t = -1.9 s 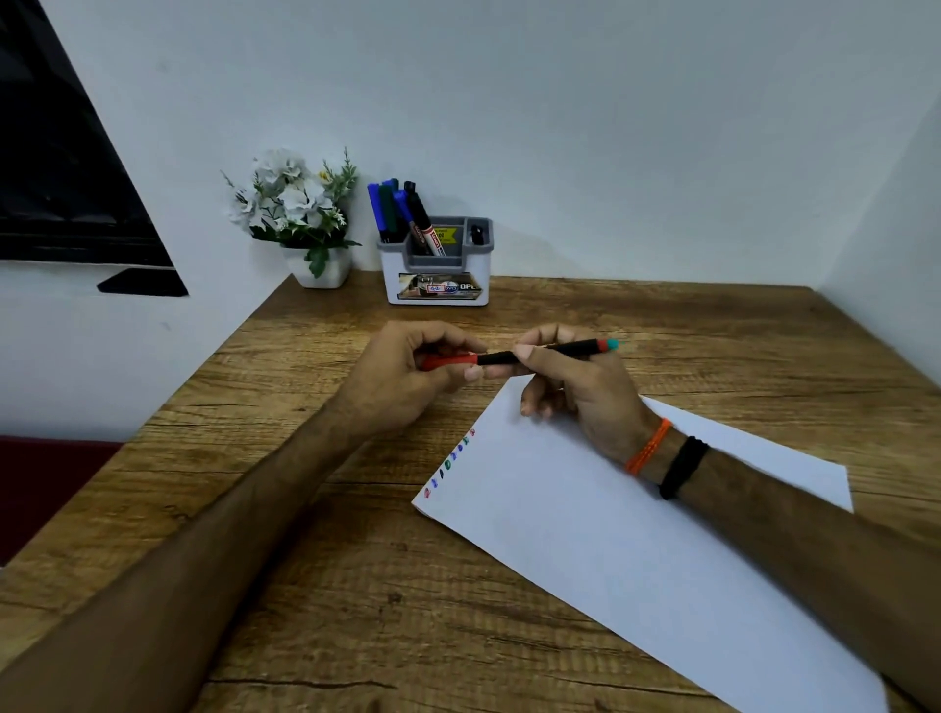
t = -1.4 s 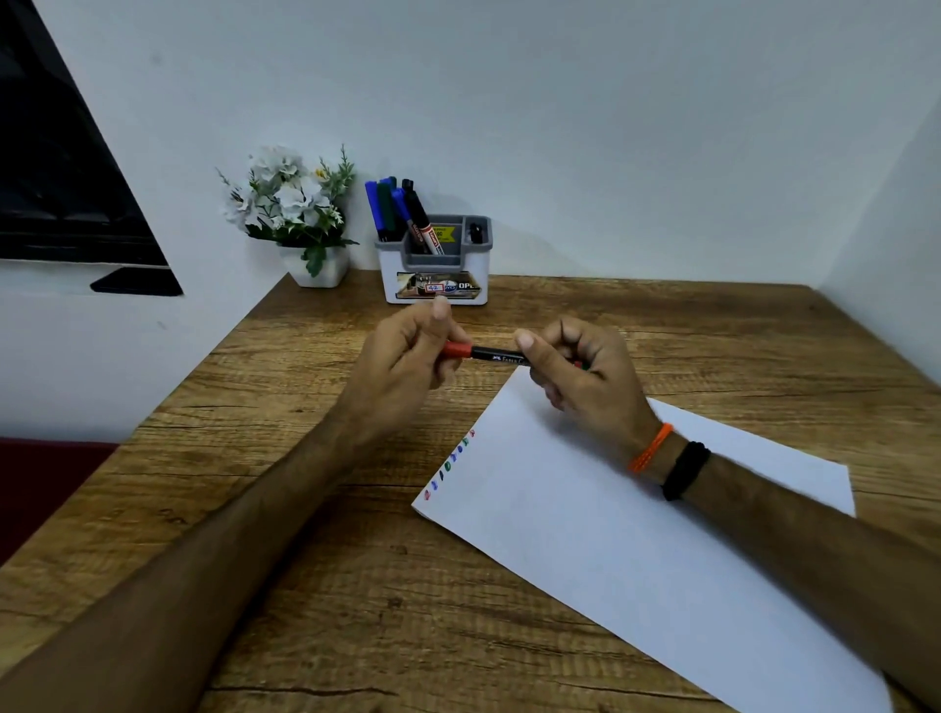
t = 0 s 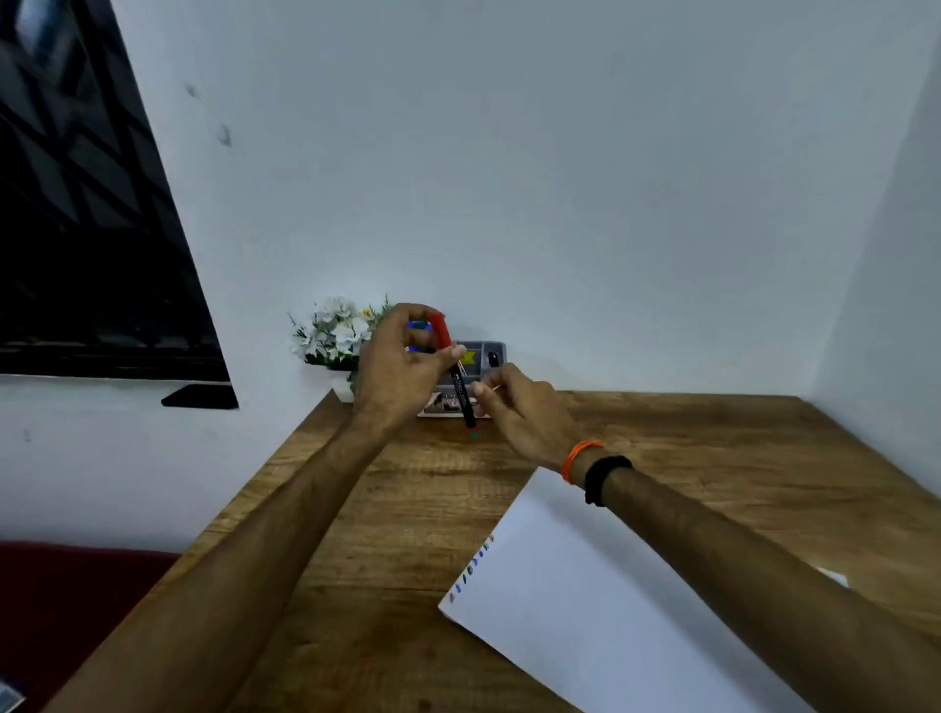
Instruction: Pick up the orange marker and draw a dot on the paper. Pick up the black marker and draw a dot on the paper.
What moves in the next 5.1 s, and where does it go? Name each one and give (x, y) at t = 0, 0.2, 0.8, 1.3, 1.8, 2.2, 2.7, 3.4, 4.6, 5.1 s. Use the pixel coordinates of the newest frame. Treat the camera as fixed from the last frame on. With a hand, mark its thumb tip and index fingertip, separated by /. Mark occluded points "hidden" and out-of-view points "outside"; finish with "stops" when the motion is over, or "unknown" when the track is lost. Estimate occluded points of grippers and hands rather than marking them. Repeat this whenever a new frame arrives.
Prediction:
orange marker with black barrel: (459, 385) (433, 337) (425, 317) (425, 350) (413, 350) stops
orange marker cap: (441, 329) (419, 284) (417, 278) (421, 336) (409, 336) stops
black marker with teal end: (494, 359) (494, 359) (494, 359) (494, 359) (485, 358) (486, 350) (485, 343) (559, 441) (581, 444) (558, 470)
slim black marker cap: (494, 356) (494, 356) (494, 356) (494, 356) (482, 353) (479, 333) (440, 343) (502, 455) (463, 482) (447, 486)
left hand: (462, 346)/(438, 317) (440, 295)/(418, 265) (431, 294)/(420, 255) (432, 343)/(419, 315) (489, 368)/(492, 339) (479, 338)/(485, 329) (434, 347)/(433, 338) (533, 457)/(526, 479) (521, 518)/(516, 487) (490, 528)/(490, 500)
right hand: (476, 383)/(485, 393) (479, 387)/(488, 373) (484, 395)/(490, 362) (487, 400)/(491, 362) (500, 406)/(493, 364) (503, 407)/(496, 363) (462, 383)/(484, 368) (528, 440)/(536, 457) (551, 440)/(520, 444) (510, 497)/(507, 494)

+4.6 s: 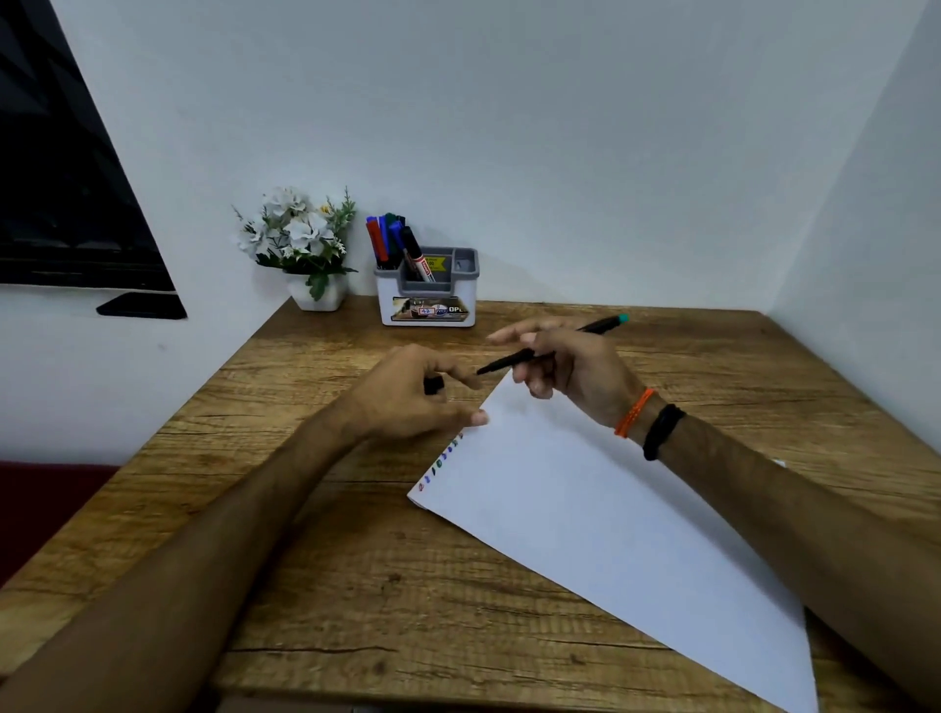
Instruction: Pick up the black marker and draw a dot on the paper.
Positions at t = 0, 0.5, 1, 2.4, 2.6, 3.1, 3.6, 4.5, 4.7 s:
black marker with teal end: (554, 345) (529, 373) (531, 378) (522, 376) (522, 378) (522, 376) (523, 376) (543, 354) (543, 350)
slim black marker cap: (434, 384) (417, 389) (417, 392) (417, 393) (417, 393) (418, 393) (418, 394) (415, 387) (421, 375)
left hand: (491, 415)/(488, 388) (461, 427)/(461, 402) (459, 439)/(466, 403) (462, 439)/(467, 405) (463, 438)/(467, 406) (463, 438)/(467, 406) (463, 438)/(468, 406) (451, 428)/(460, 394) (431, 394)/(442, 369)
right hand: (525, 339)/(493, 345) (481, 398)/(478, 396) (484, 407)/(474, 405) (483, 410)/(475, 410) (483, 413)/(475, 410) (485, 412)/(474, 410) (486, 410)/(475, 408) (509, 357)/(484, 367) (513, 351)/(497, 355)

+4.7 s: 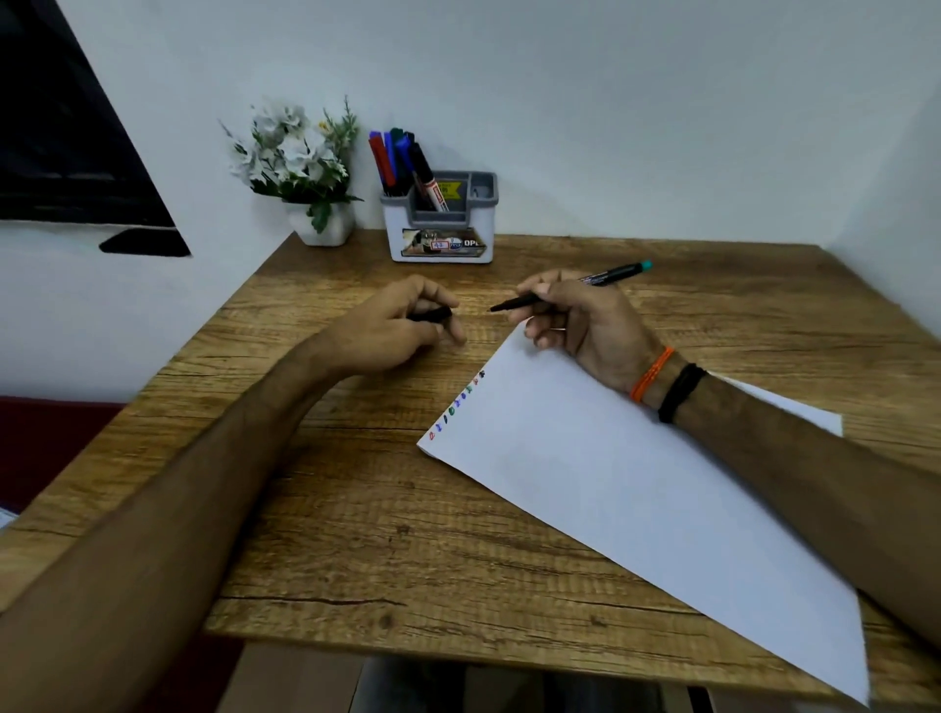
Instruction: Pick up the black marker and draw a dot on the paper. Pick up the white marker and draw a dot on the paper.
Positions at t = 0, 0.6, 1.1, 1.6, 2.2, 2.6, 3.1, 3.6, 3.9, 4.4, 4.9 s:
black marker with teal end: (570, 287) (553, 296) (514, 305) (511, 305) (498, 297) (417, 238) (375, 99) (386, 118) (393, 140) (397, 169) hidden
slim black marker cap: (432, 315) (439, 313) (448, 313) (445, 311) (438, 294) (398, 166) (352, 31) (375, 58) (387, 92) (391, 133) hidden
left hand: (443, 335)/(455, 309) (457, 323)/(469, 312) (468, 330)/(463, 311) (467, 322)/(462, 312) (461, 302)/(453, 285) (414, 186)/(400, 171) (371, 42)/(348, 35) (387, 84)/(359, 7) (388, 89)/(382, 57) (394, 125)/(379, 117) (402, 147)/(391, 105)
right hand: (535, 287)/(517, 293) (543, 291)/(513, 292) (519, 298)/(509, 302) (528, 282)/(529, 314) (518, 281)/(527, 301) (455, 247)/(468, 262) (467, 232)/(474, 205) (468, 234)/(474, 206) (467, 230)/(475, 204) (471, 214)/(477, 188) (474, 217)/(478, 188)

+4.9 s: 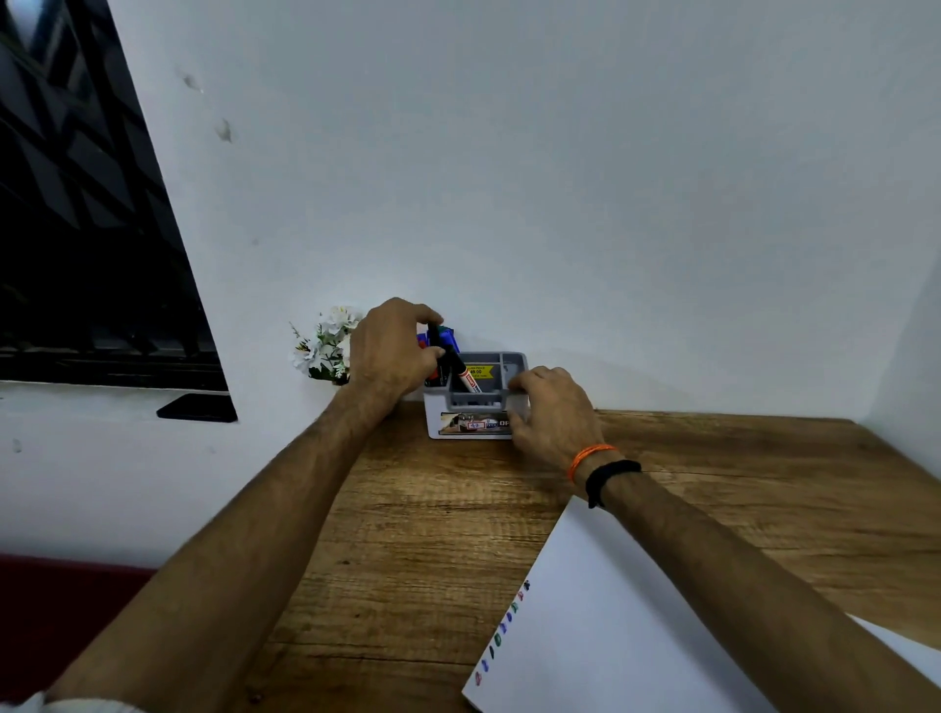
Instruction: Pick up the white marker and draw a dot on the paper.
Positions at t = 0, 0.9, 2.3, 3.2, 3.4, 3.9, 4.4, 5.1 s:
white marker: (466, 378) (490, 320) (607, 505) (621, 501) (613, 492) (596, 508) stops
thick black marker cap: (450, 356) (454, 293) (542, 537) (505, 543) (476, 524) stops
left hand: (445, 347)/(437, 313) (460, 289)/(460, 279) (587, 535)/(591, 548) (583, 603)/(571, 531) (535, 583)/(531, 515) (523, 592)/(527, 525) stops
right hand: (510, 406)/(512, 377) (505, 426)/(507, 386) (577, 507)/(617, 533) (598, 500)/(567, 508) (592, 498)/(557, 509) (555, 543)/(547, 537) (554, 547)/(548, 545) (555, 551)/(547, 547)

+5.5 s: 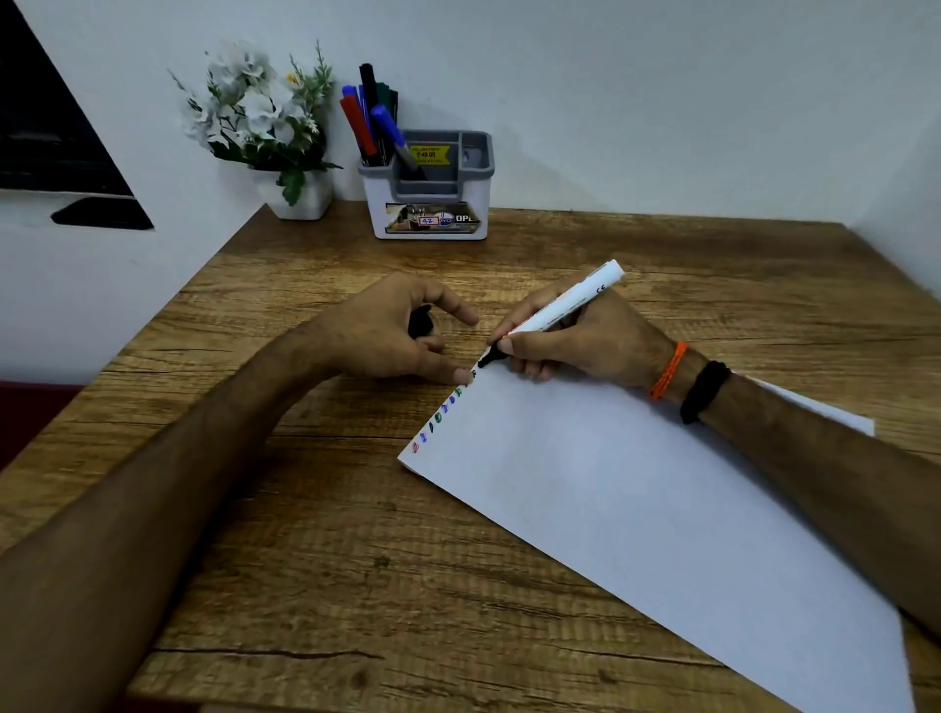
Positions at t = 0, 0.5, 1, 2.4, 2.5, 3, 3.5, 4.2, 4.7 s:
white marker: (553, 313) (554, 310) (573, 285) (538, 278) (538, 281) (538, 291) (509, 276) (434, 88) (466, 90)
thick black marker cap: (421, 320) (420, 320) (419, 320) (457, 280) (457, 279) (460, 287) (434, 259) outside (455, 19)
left hand: (471, 377)/(482, 319) (472, 378)/(481, 322) (471, 377)/(480, 323) (458, 283)/(462, 269) (456, 277)/(464, 267) (464, 287)/(469, 272) (438, 265)/(426, 242) outside (471, 20)/outside
right hand: (502, 342)/(496, 337) (506, 340)/(499, 335) (520, 301)/(513, 301) (530, 274)/(527, 268) (526, 277)/(526, 275) (526, 287)/(535, 294) (500, 278)/(505, 276) (469, 210)/(491, 159) (466, 218)/(490, 166)

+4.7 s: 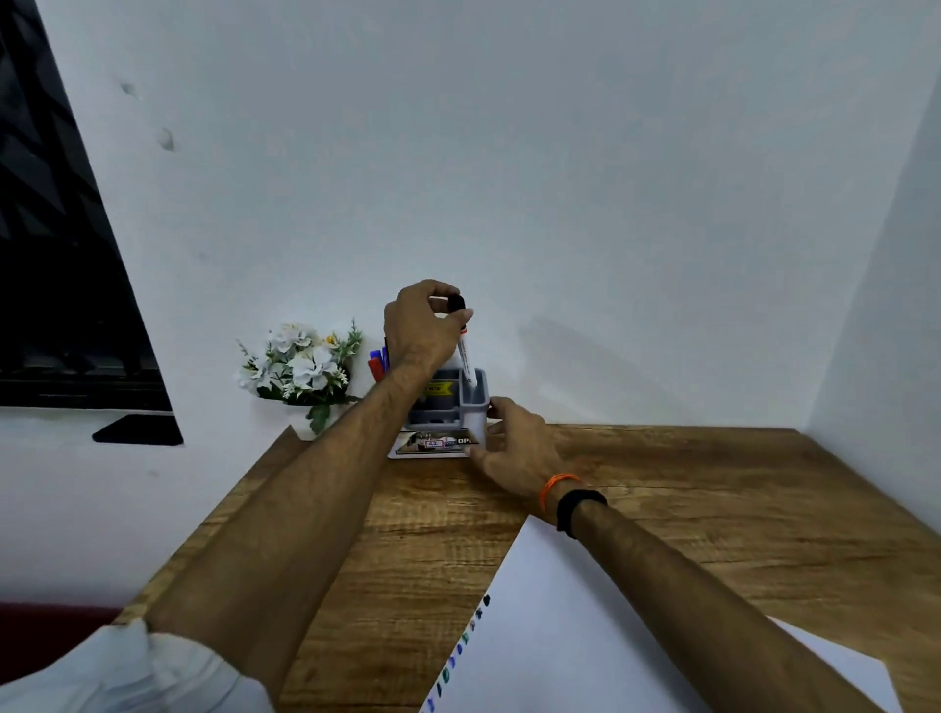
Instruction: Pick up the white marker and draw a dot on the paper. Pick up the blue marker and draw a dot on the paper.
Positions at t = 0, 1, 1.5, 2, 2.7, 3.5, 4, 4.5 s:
white marker: (465, 353) (470, 401) stops
thick black marker cap: (456, 310) (469, 395) stops
blue marker with silver and black barrel: hidden hidden (425, 401) (431, 365) (541, 536) (562, 581) (572, 569) (556, 544)
blue marker cap: hidden hidden hidden (379, 362) (471, 540) (488, 586) (442, 566) (420, 564)
left hand: (467, 311)/(454, 294) (428, 393)/(421, 367) (411, 388)/(412, 372) (394, 360)/(397, 345) (520, 547)/(515, 549) (541, 582)/(547, 606) (519, 623)/(508, 566) (477, 645)/(484, 571)
right hand: (467, 445)/(485, 399) (467, 439)/(479, 390) (468, 451)/(480, 391) (446, 445)/(481, 383) (537, 506)/(523, 527) (517, 544)/(554, 575) (540, 540)/(507, 548) (511, 553)/(505, 553)

